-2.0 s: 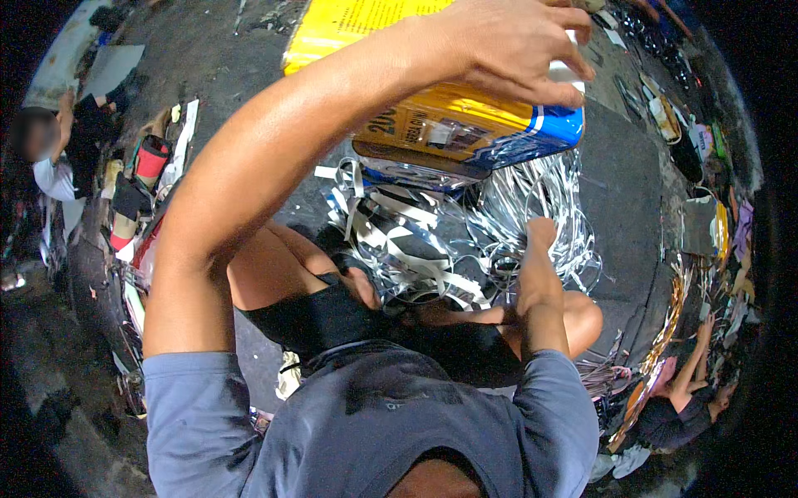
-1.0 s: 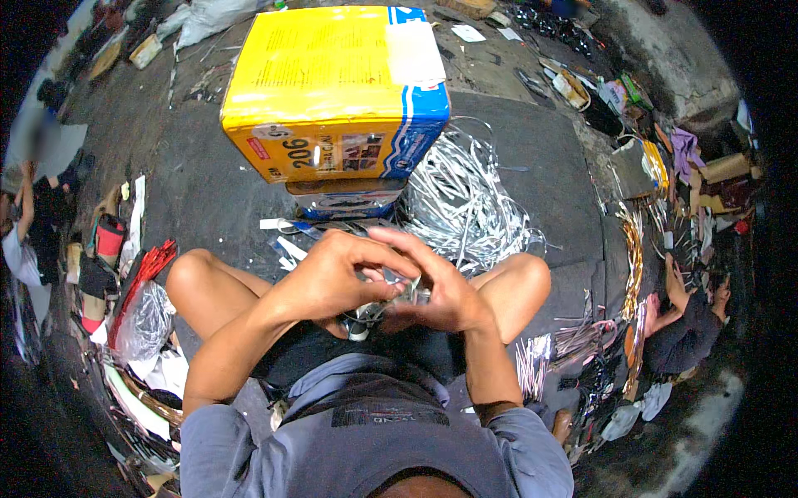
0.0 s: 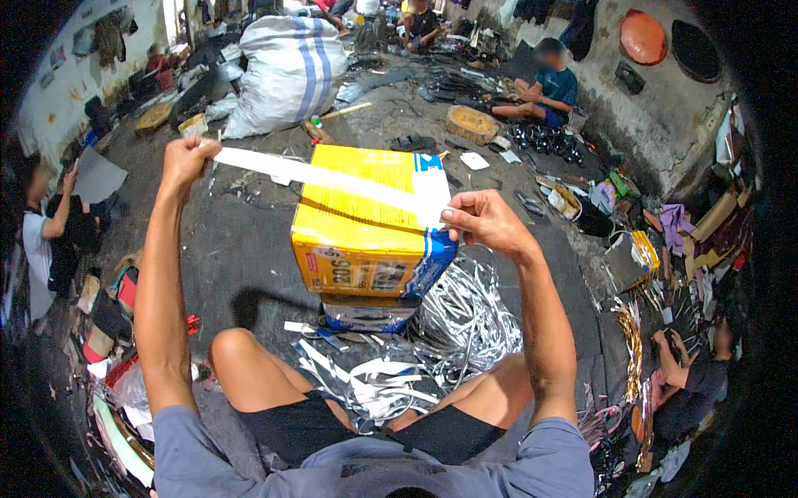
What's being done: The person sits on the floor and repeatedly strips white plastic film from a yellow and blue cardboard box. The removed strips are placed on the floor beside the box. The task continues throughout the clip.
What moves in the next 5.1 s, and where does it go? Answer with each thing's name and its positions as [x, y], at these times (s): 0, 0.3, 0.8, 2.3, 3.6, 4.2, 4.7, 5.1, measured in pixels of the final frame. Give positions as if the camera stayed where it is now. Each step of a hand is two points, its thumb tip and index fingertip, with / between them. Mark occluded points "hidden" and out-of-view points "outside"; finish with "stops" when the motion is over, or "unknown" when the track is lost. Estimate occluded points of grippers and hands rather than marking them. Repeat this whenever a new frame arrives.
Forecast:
white and silver plastic strip: [327, 178] [330, 187] [332, 188] [338, 191] [334, 205] [439, 277] [434, 305] [448, 338]
left hand: [217, 144]/[213, 150] [273, 149]/[274, 125] [427, 208]/[424, 199] [433, 204]/[430, 204] [443, 208]/[441, 204] [445, 212]/[444, 210] [439, 226]/[449, 217] [450, 221]/[455, 212]
right hand: [444, 215]/[445, 224] [435, 200]/[437, 200] [442, 212]/[445, 200] [453, 197]/[455, 217] [440, 272]/[440, 277] [443, 317]/[451, 319] [449, 321]/[457, 320] [453, 328]/[456, 333]

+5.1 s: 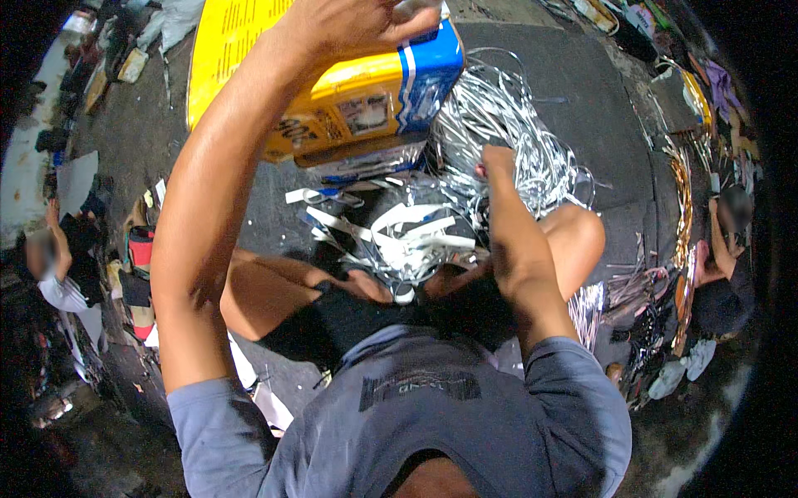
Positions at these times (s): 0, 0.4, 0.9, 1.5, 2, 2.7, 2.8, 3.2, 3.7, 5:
white and silver plastic strip: hidden [419, 210] [360, 273] [357, 169] [359, 163] [346, 141] [289, 94] [269, 33] [235, 41] [239, 43]
left hand: [434, 9]/outside [410, 75]/[413, 54] [382, 237]/[384, 226] [382, 228]/[348, 221] [408, 244]/[398, 249] [324, 189]/[314, 178] [204, 137]/[210, 146] [160, 68]/[149, 43] [388, 3]/outside [385, 0]/[382, 1]
right hand: [484, 151]/[489, 157] [432, 212]/[435, 201] [384, 241]/[395, 227] [409, 184]/[409, 188] [437, 174]/[429, 178] [415, 118]/[423, 113] [421, 56]/[428, 62] outside outside outside

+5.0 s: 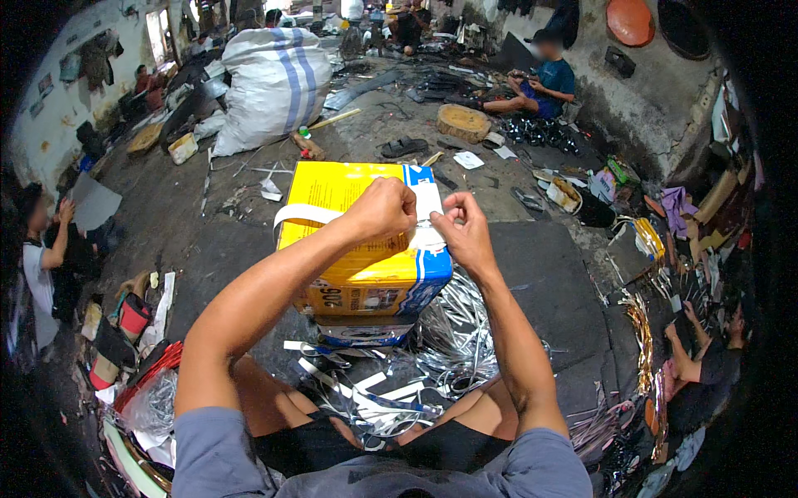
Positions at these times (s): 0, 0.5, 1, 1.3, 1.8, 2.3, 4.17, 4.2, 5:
white and silver plastic strip: [309, 213] [320, 216] [319, 216] [308, 230] [439, 283] [446, 321] hidden hidden hidden
white and silver plastic strip: hidden hidden hidden hidden hidden hidden [428, 408] [449, 400] [448, 348]
left hand: [410, 217]/[408, 217] [436, 221]/[432, 220] [431, 221]/[428, 218] [431, 220]/[430, 217] [433, 224]/[434, 223] [417, 230]/[422, 223] [427, 408]/[420, 407] [435, 403]/[427, 405] [437, 350]/[437, 344]
right hand: [434, 212]/[443, 209] [452, 214]/[447, 227] [441, 193]/[445, 206] [438, 253]/[437, 262] [437, 318]/[441, 322] [456, 328]/[460, 327] [504, 328]/[503, 317] [494, 348]/[492, 333] [457, 353]/[459, 316]

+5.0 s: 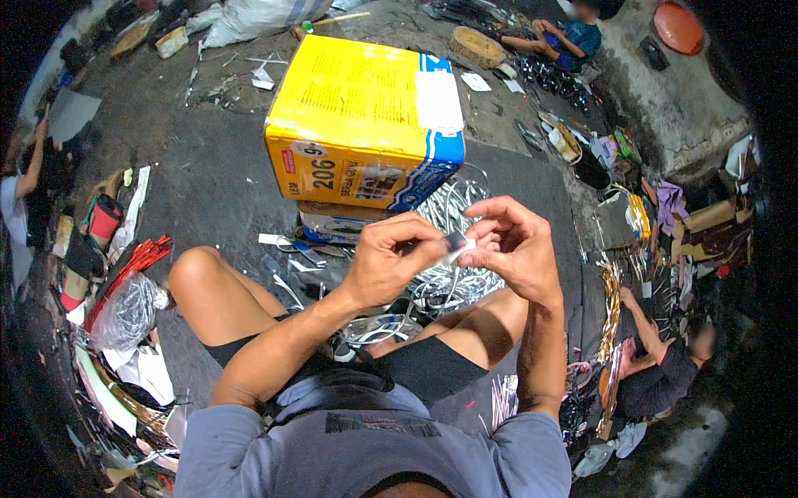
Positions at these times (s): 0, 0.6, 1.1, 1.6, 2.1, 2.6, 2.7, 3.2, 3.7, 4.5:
white and silver plastic strip: [451, 249] [468, 221] [323, 92] [313, 88] [314, 86] [314, 85] [315, 85] [316, 90] [320, 92] [302, 106]
left hand: [438, 250]/[438, 244] [458, 284]/[463, 260] [271, 64]/[272, 37] [435, 112]/[430, 104] [431, 119]/[431, 109] [428, 113]/[425, 111] [429, 110]/[427, 108] [440, 109]/[437, 107] [450, 115]/[446, 113] [443, 109]/[441, 109]
right hand: [463, 256]/[468, 216] [527, 175]/[523, 142] [437, 103]/[443, 92] [447, 114]/[451, 107] [451, 123]/[452, 113] [445, 114]/[446, 110] [449, 112]/[452, 111] [457, 106]/[459, 127] [470, 104]/[457, 119] [430, 164]/[428, 168]

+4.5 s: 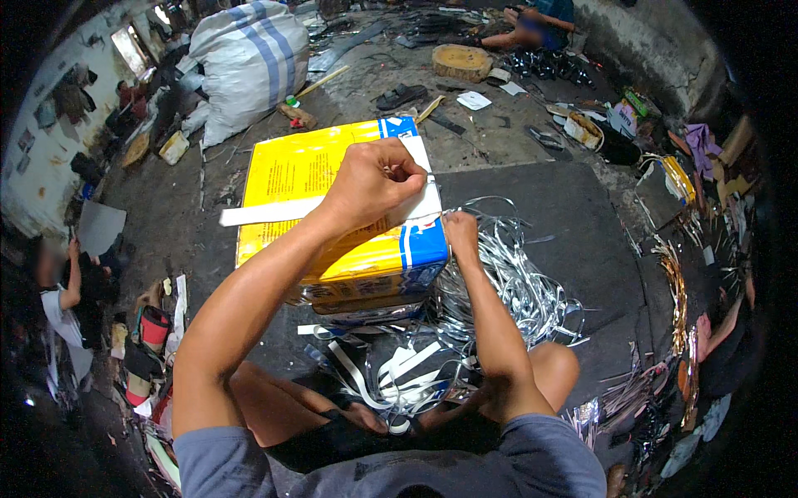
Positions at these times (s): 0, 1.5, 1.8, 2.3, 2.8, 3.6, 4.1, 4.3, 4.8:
white and silver plastic strip: hidden hidden [412, 352] [399, 389] [345, 249] [274, 197] [278, 199] [273, 198] [282, 196]
left hand: [417, 177]/[414, 177] [427, 209]/[449, 177] [393, 350]/[408, 330] [422, 400]/[408, 346] [240, 321]/[248, 331] [401, 190]/[398, 179] [405, 201]/[400, 196] [407, 199]/[404, 188] [404, 190]/[401, 189]
right hand: [444, 219]/[443, 222] [434, 320]/[437, 314] [429, 348]/[427, 342] [400, 381]/[394, 369] [506, 150]/[494, 152] [418, 192]/[422, 176] [429, 199]/[427, 186] [432, 193]/[431, 179] [427, 181]/[435, 175]

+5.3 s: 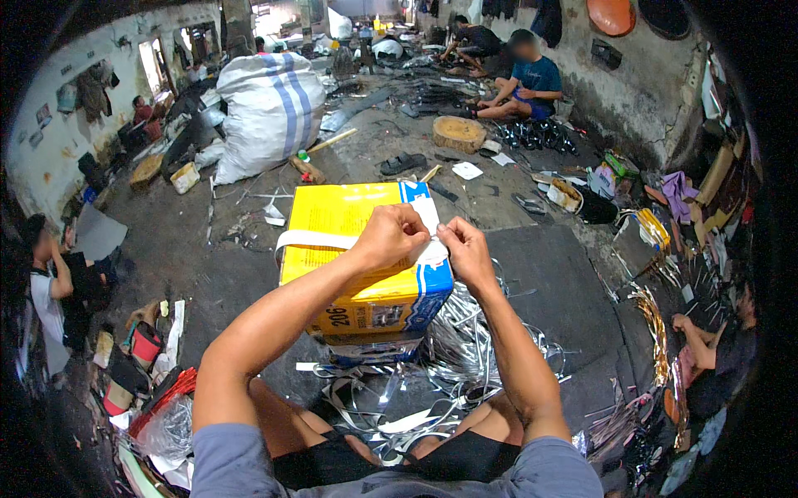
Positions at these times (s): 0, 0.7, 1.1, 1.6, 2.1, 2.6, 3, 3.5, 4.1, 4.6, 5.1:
white and silver plastic strip: [314, 239] [316, 239] [436, 260] [441, 295] [450, 326] hidden hidden hidden hidden hidden hidden
white and silver plastic strip: hidden hidden hidden hidden hidden hidden [373, 448] [373, 392] [324, 256] [311, 248] [320, 241]
left hand: [424, 237]/[421, 235] [428, 236]/[426, 234] [428, 234]/[426, 233] [428, 237]/[429, 237] [429, 243]/[436, 240] [438, 247]/[447, 229] [410, 387]/[420, 372] [368, 402]/[376, 358] [221, 251]/[216, 248] [413, 240]/[413, 228] [418, 246]/[416, 240]
right hand: [437, 225]/[445, 241] [439, 211]/[438, 223] [439, 301]/[441, 306] [445, 328]/[449, 330] [457, 337]/[458, 337] [448, 342]/[454, 338] [358, 421]/[368, 416] [384, 402]/[382, 389] [422, 254]/[423, 259] [426, 239]/[429, 224] [438, 245]/[437, 238]

